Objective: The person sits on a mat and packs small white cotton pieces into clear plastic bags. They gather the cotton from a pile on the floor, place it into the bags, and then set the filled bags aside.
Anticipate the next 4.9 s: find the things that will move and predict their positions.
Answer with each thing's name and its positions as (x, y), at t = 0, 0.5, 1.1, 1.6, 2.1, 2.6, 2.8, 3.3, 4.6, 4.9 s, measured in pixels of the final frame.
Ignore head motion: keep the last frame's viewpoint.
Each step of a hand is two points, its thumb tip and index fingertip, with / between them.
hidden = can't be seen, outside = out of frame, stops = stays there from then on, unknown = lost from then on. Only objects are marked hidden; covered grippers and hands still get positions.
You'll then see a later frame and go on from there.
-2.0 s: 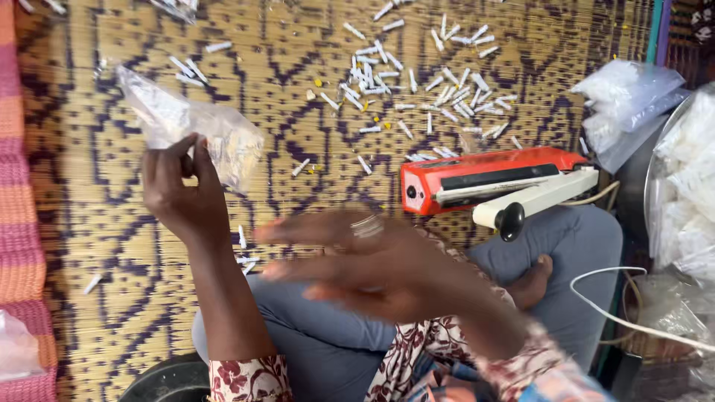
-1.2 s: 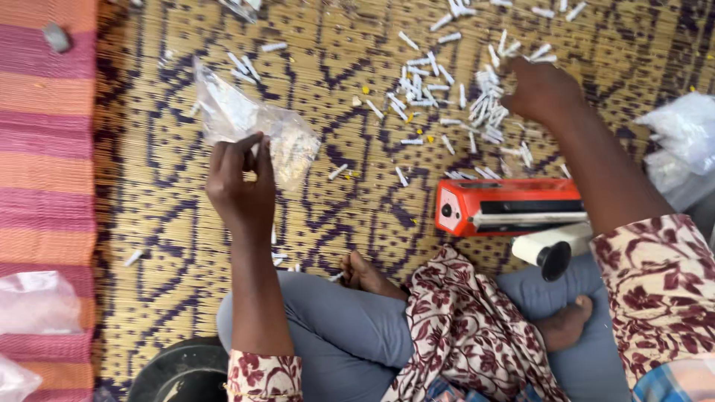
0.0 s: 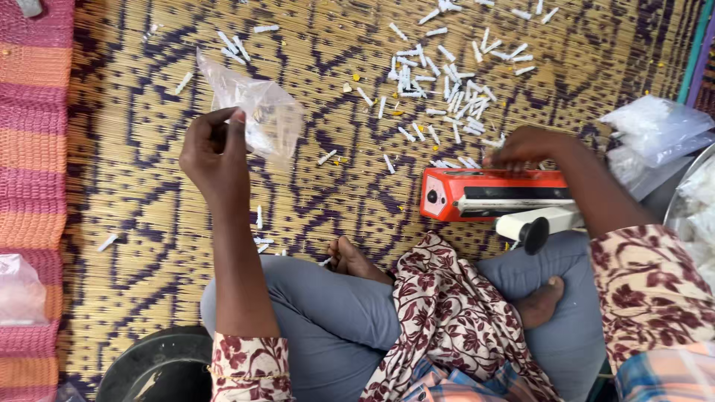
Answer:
clear plastic bag: (257, 112) (245, 107) (249, 117) (242, 109) (299, 120) (325, 152) (346, 170) (359, 195) (252, 155) (237, 135)
handful of white cotton pieces: (467, 100) (467, 100) (402, 74) (413, 97) (325, 80) (369, 42) (364, 85) (383, 167) hidden hidden
handful of white cotton pieces: hidden hidden hidden hidden hidden hidden hidden (378, 84) (378, 84) (355, 70)
left hand: (238, 113)/(233, 114) (223, 116)/(221, 117) (233, 127)/(232, 133) (232, 122)/(227, 127) (273, 111)/(269, 128) (312, 146)/(300, 166) (335, 168)/(326, 178) (362, 183)/(348, 200) (244, 170)/(243, 212) (220, 158)/(229, 203)
right hand: (491, 156)/(503, 164) (573, 107)/(580, 83) (393, 65)/(391, 39) (465, 139)/(461, 70) (336, 110)/(322, 87) (353, 60)/(358, 49) (349, 111)/(351, 91) (391, 148)/(378, 146) (363, 114)/(430, 77) (348, 83)/(365, 55)

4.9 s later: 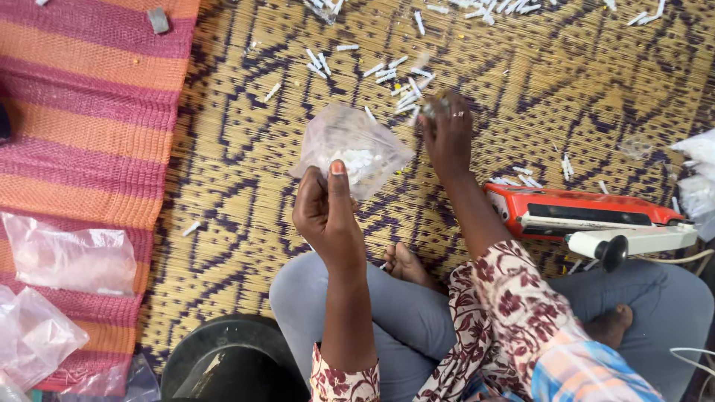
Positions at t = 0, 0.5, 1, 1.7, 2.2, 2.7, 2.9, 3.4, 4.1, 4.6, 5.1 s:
clear plastic bag: (351, 150) (380, 150) (399, 190) (506, 313) (516, 352) (511, 336) (516, 336) (478, 308) (317, 163) (324, 121) (340, 137)
handful of white cotton pieces: (436, 109) (491, 120) (446, 244) hidden hidden hidden hidden hidden hidden hidden hidden
left hand: (334, 168)/(334, 208) (372, 161)/(364, 195) (371, 187)/(370, 210) (471, 306)/(456, 315) (503, 345)/(477, 319) (474, 333)/(469, 321) (482, 337)/(477, 324) (442, 322)/(440, 307) (268, 168)/(265, 161) (291, 154)/(284, 145) (311, 149)/(310, 143)
right hand: (423, 123)/(442, 99) (499, 82)/(484, 101) (426, 232)/(428, 205) (537, 336)/(549, 326) (550, 351)/(548, 349) (528, 365)/(528, 356) (532, 361)/(538, 350) (552, 344)/(586, 316) (413, 212)/(425, 174) (370, 31)/(382, 25) unknown

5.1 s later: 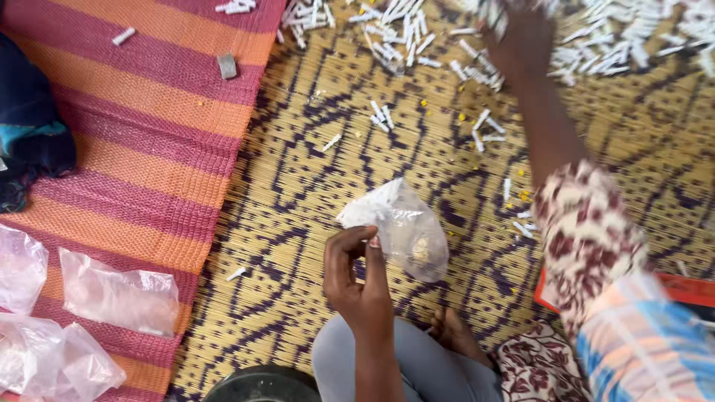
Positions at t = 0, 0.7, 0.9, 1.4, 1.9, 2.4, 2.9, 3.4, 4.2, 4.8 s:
clear plastic bag: (402, 227) (445, 278) (481, 316) (504, 352) (514, 396) outside outside outside outside (543, 383)
handful of white cotton pieces: hidden (517, 258) (534, 321) (524, 330) hidden hidden hidden hidden hidden hidden
left hand: (372, 235)/(372, 230) (437, 276)/(426, 277) (464, 299)/(452, 297) (491, 329)/(484, 312) outside/(511, 397) outside outside outside outside (502, 371)/(511, 359)

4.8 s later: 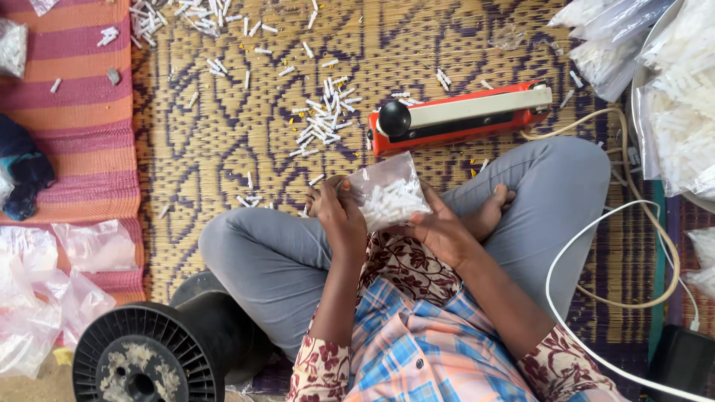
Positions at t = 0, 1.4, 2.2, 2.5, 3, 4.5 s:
clear plastic bag: (388, 193) (423, 165) (430, 142) (426, 149) (578, 153) (574, 22)
red and white heat sealer: (458, 117) (477, 116) (467, 106) (473, 114) (459, 118) (460, 107)
left hand: (343, 191)/(345, 178) (414, 92)/(407, 69) (420, 73)/(399, 56) (393, 66)/(403, 68) (389, 97)/(390, 97) (383, 97)/(386, 101)
right hand: (417, 208)/(413, 180) (435, 169)/(444, 162) (455, 158)/(465, 151) (459, 163)/(463, 153) (619, 173)/(650, 155) (568, 44)/(575, 30)

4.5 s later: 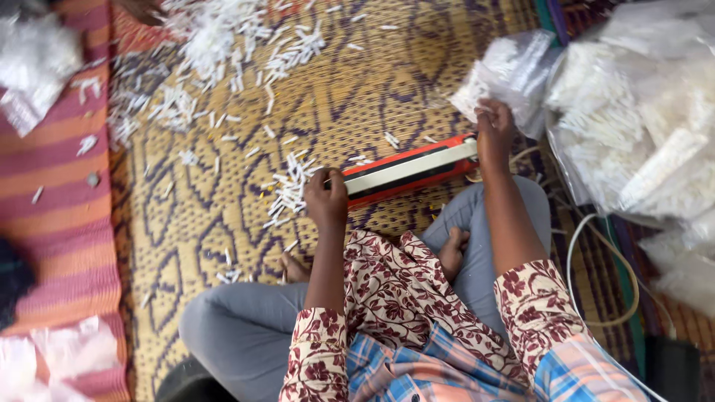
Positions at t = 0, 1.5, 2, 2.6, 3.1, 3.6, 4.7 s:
clear plastic bag: (483, 89) (430, 102) stops
clear plastic bag: (76, 348) (76, 348) (76, 348) (76, 348) (110, 272) (171, 248) (159, 240)
red and white heat sealer: (402, 171) (403, 160) (409, 156) (411, 160) (416, 163) (380, 167) (380, 167)
handful of white cotton pieces: (290, 188) (273, 180) (276, 163) (298, 165) (298, 165) (298, 165) (278, 193)
left hand: (333, 171)/(337, 173) (292, 189)/(261, 186) (272, 175)/(243, 163) (160, 287)/(127, 305) (132, 272)/(113, 265) (220, 247)/(205, 233) (228, 214)/(226, 202)
right hand: (479, 109)/(482, 98) (447, 119)/(439, 119) (444, 120)/(432, 117) (442, 124)/(433, 119) (456, 118)/(449, 117) (418, 165)/(409, 157) (291, 196)/(276, 191)

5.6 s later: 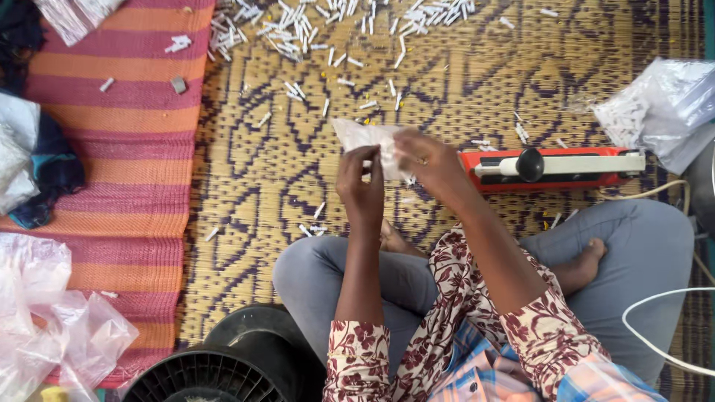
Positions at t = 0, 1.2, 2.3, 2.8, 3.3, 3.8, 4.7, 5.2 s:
clear plastic bag: (371, 145) (352, 164) (340, 161) (329, 149) (356, 139) (336, 149) stops
handful of white cotton pieces: hidden hidden hidden outside outside (401, 80) (410, 78) (412, 124)
left hand: (374, 153)/(374, 147) (348, 151)/(344, 142) (321, 156)/(319, 152) (322, 150)/(317, 146) (362, 145)/(355, 136) (338, 145)/(328, 139) (332, 142)/(327, 135) (332, 148)/(327, 142)
right hand: (405, 156)/(406, 133) (410, 159)/(422, 165) (417, 219)/(431, 175) (384, 110)/(396, 73) outside (415, 69)/(405, 62) (419, 77)/(412, 61) (420, 127)/(414, 116)

